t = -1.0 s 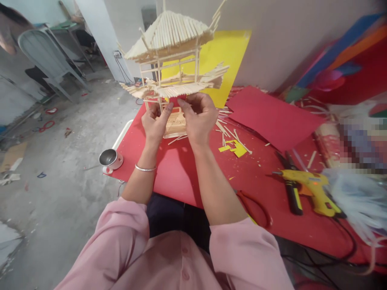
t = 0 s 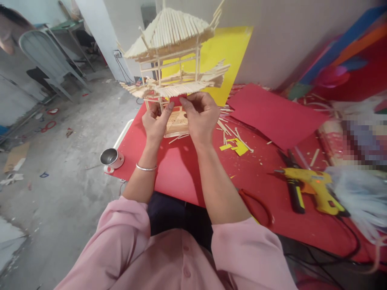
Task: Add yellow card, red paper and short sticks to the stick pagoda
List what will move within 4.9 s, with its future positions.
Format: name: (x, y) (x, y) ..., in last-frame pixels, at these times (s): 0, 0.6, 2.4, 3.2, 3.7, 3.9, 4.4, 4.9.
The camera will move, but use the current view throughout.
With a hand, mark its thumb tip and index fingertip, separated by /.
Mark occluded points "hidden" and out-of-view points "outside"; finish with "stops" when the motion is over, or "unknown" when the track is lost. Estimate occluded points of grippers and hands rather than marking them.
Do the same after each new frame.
wooden stick pagoda: (174, 76) (176, 85) (178, 105) stops
small red paper piece: (177, 101) (194, 124) (214, 190) (210, 201) (211, 199) (208, 196) (206, 194) (202, 189)
yellow hot glue gun: (313, 184) (313, 184) (342, 230) (276, 207) (276, 205) (284, 207) (284, 206) (271, 213)
left hand: (172, 102)/(166, 109) (171, 121)/(165, 126) (216, 190)/(212, 194) (208, 202)/(206, 198) (209, 202)/(205, 197) (205, 198)/(201, 193) (204, 197)/(198, 191) (200, 193)/(193, 186)
right hand: (182, 96)/(184, 100) (200, 124)/(202, 130) (299, 235)/(303, 223) (260, 207)/(278, 208) (263, 208)/(279, 206) (267, 209)/(282, 209) (269, 209)/(282, 208) (261, 215)/(273, 215)

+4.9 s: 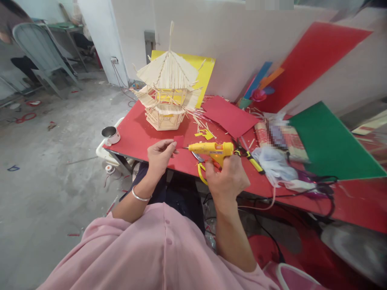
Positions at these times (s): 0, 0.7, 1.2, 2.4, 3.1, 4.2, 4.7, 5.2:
yellow hot glue gun: (214, 151) (206, 151) (213, 151) (208, 150) (203, 146) (203, 146) (212, 147) (246, 168)
left hand: (178, 142)/(174, 142) (178, 142)/(175, 144) (179, 143)/(175, 144) (180, 152)/(176, 150) (177, 152)/(180, 151) (178, 151)/(179, 150) (178, 150)/(177, 150) (179, 148)/(174, 149)
right hand: (212, 158)/(218, 158) (208, 158)/(213, 154) (213, 157)/(218, 155) (210, 158)/(215, 152) (206, 153)/(210, 149) (207, 155)/(209, 150) (212, 156)/(214, 152) (237, 172)/(247, 173)

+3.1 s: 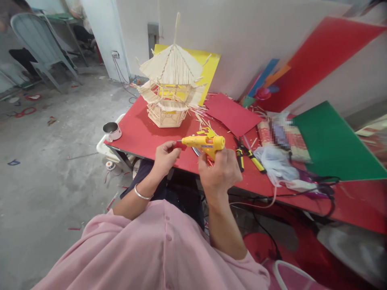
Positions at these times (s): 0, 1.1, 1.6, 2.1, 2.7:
small red paper piece: (180, 145) (179, 144) (180, 143) (182, 145) (193, 142)
yellow hot glue gun: (207, 143) (207, 144) (215, 145) (248, 167) (254, 162)
left hand: (180, 149)/(182, 148) (180, 148)/(181, 148) (181, 147)/(179, 148) (182, 146)/(177, 147) (191, 145)/(189, 145)
right hand: (209, 151)/(214, 147) (210, 153)/(212, 148) (215, 155)/(218, 151) (239, 171)/(248, 172) (219, 152)/(216, 150)

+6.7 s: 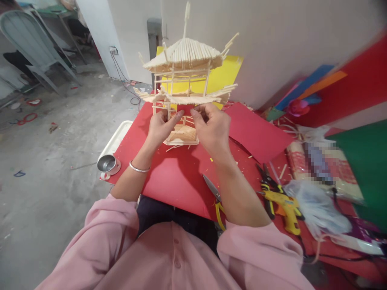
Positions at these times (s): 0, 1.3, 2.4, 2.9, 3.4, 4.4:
wooden stick pagoda: (184, 90) (184, 90) (183, 90) (182, 89) (183, 91) (181, 107)
small red paper piece: (186, 110) (186, 111) (185, 112) (184, 110) (184, 110) (179, 130)
left hand: (183, 111)/(174, 119) (184, 110)/(172, 123) (179, 112)/(174, 123) (179, 109)/(173, 122) (164, 109)/(171, 124) (182, 171)/(181, 180)
right hand: (192, 110)/(191, 113) (190, 109)/(189, 111) (191, 107)/(189, 117) (189, 109)/(186, 116) (203, 114)/(203, 109) (196, 129)/(198, 123)

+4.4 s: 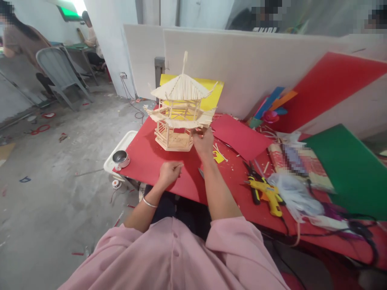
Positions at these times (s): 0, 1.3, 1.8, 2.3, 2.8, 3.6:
wooden stick pagoda: (180, 112) (184, 125) stops
left hand: (181, 164)/(180, 172) (208, 181)/(215, 173) (240, 217)/(254, 240) (243, 233)/(244, 246) (221, 227)/(224, 227) (172, 155)/(168, 153)
right hand: (192, 129)/(193, 125) (214, 186)/(213, 163) (234, 250)/(249, 239) (218, 250)/(221, 237) (217, 239)/(213, 243) (189, 154)/(189, 153)

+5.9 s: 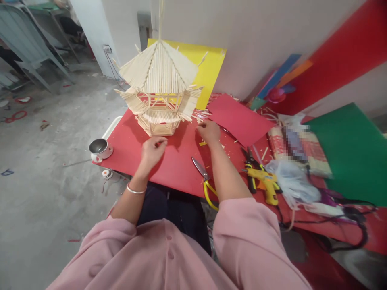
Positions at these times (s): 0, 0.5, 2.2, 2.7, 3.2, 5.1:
left hand: (162, 142)/(166, 141) (181, 142)/(180, 144) (164, 137)/(164, 134) (164, 137)/(164, 135) (167, 138)/(165, 140) (166, 135)/(163, 135)
right hand: (198, 128)/(196, 126) (191, 128)/(192, 126) (165, 140)/(163, 137) (166, 140)/(164, 136) (168, 139)/(169, 139) (166, 141)/(163, 137)

